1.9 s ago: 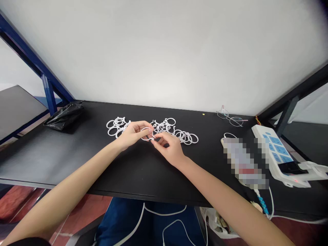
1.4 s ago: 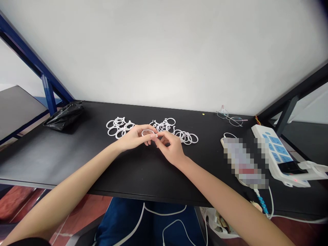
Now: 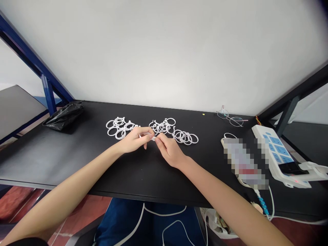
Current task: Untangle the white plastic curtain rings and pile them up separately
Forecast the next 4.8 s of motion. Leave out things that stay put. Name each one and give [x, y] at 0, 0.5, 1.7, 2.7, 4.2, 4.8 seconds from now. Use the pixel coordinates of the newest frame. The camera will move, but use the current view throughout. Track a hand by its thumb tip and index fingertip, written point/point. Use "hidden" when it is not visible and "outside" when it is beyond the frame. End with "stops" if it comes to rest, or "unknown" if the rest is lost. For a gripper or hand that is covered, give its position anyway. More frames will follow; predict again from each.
white plastic curtain ring: [147, 135] [147, 137] [138, 129] stops
white plastic curtain ring: hidden hidden hidden hidden [169, 131] [179, 119]
left hand: [154, 135]/[151, 141] [155, 135]/[151, 142] [141, 129]/[141, 128] [139, 129]/[138, 130] [144, 127]/[146, 129] [155, 139]/[157, 141]
right hand: [157, 140]/[160, 147] [157, 140]/[160, 147] [151, 145]/[150, 144] [152, 147]/[150, 148] [169, 126]/[171, 127] [182, 112]/[180, 123]

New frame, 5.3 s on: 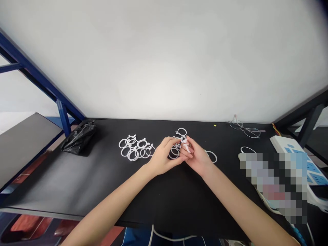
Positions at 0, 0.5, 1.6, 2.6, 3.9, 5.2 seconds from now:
white plastic curtain ring: [187, 146] [188, 159] [184, 164] [173, 162] [174, 164] [156, 143]
left hand: [185, 157]/[183, 142] [194, 177]/[190, 154] [191, 170]/[186, 157] [183, 165]/[180, 159] [184, 166]/[181, 162] [161, 140]/[159, 142]
right hand: [185, 135]/[189, 146] [180, 147]/[188, 162] [174, 152]/[179, 160] [186, 162]/[184, 172] [186, 165]/[181, 174] [173, 159]/[172, 157]

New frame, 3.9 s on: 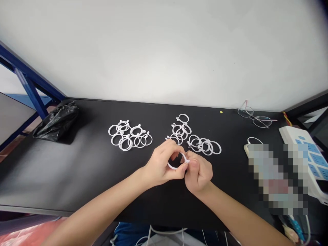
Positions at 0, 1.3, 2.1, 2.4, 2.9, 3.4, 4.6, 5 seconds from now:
white plastic curtain ring: [177, 160] [154, 131] [151, 132] [150, 131] [150, 130] hidden [146, 133] [146, 133]
white plastic curtain ring: [173, 140] [173, 141] [172, 145] [174, 148] [172, 151] [176, 153] stops
left hand: [190, 164]/[185, 157] [160, 127]/[158, 130] [156, 129]/[155, 130] [155, 129]/[155, 129] [155, 129]/[155, 129] [162, 127]/[163, 124] [180, 154]/[179, 149] [189, 162]/[181, 145]
right hand: [191, 160]/[184, 169] [173, 150]/[172, 148] [172, 153]/[172, 152] [172, 153]/[171, 155] [163, 156]/[166, 151] [173, 143]/[168, 147] [181, 152]/[173, 139] [187, 151]/[177, 136]

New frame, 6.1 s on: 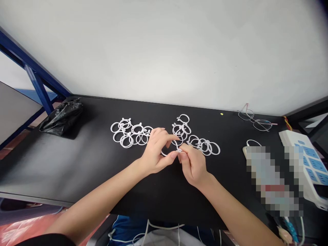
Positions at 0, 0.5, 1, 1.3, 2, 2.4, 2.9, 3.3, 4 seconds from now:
white plastic curtain ring: [170, 148] [168, 148] [168, 147] [167, 147] [167, 147] [166, 147] [164, 137] [157, 129] [154, 128]
white plastic curtain ring: hidden hidden hidden hidden hidden hidden [176, 139] [176, 139] [171, 149]
left hand: [178, 152]/[179, 142] [172, 144]/[175, 146] [171, 143]/[174, 146] [172, 143]/[174, 146] [172, 142]/[174, 146] [171, 142]/[174, 146] [162, 123]/[170, 136] [155, 122]/[166, 126] [155, 128]/[162, 125]
right hand: [182, 152]/[176, 154] [180, 154]/[175, 157] [179, 153]/[174, 156] [179, 153]/[174, 156] [180, 152]/[174, 156] [179, 152]/[174, 157] [175, 151]/[173, 154] [171, 149]/[171, 143] [166, 157]/[170, 156]

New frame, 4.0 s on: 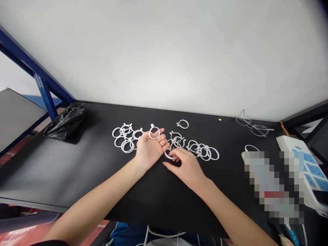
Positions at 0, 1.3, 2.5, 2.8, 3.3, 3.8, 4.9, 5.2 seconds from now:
white plastic curtain ring: [171, 154] [187, 149] [181, 146] [182, 148] [182, 155] [181, 156] [177, 155] [178, 155]
left hand: [155, 134]/[162, 130] [183, 152]/[181, 150] [184, 155]/[190, 156] [179, 148]/[183, 155] [178, 149]/[180, 155] [176, 148]/[178, 151] [173, 145]/[176, 146] [173, 145]/[177, 146]
right hand: [166, 162]/[170, 161] [188, 139]/[197, 155] [186, 139]/[182, 144] [179, 146]/[176, 145] [181, 151]/[175, 146] [179, 152]/[177, 150] [176, 152]/[175, 150] [177, 151]/[175, 154]

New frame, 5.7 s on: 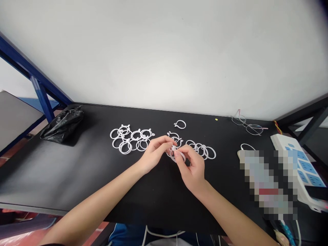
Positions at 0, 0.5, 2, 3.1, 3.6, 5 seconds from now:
white plastic curtain ring: [177, 155] [181, 155] [169, 155] [168, 148] [169, 151] [166, 150]
left hand: [173, 143]/[176, 147] [179, 150]/[182, 150] [169, 149]/[179, 150] [170, 145]/[175, 144] [175, 148]/[177, 151] [172, 148]/[170, 151]
right hand: [177, 152]/[176, 157] [182, 151]/[179, 155] [174, 155]/[171, 148] [176, 155]/[176, 157] [179, 153]/[181, 153] [179, 154]/[176, 153]

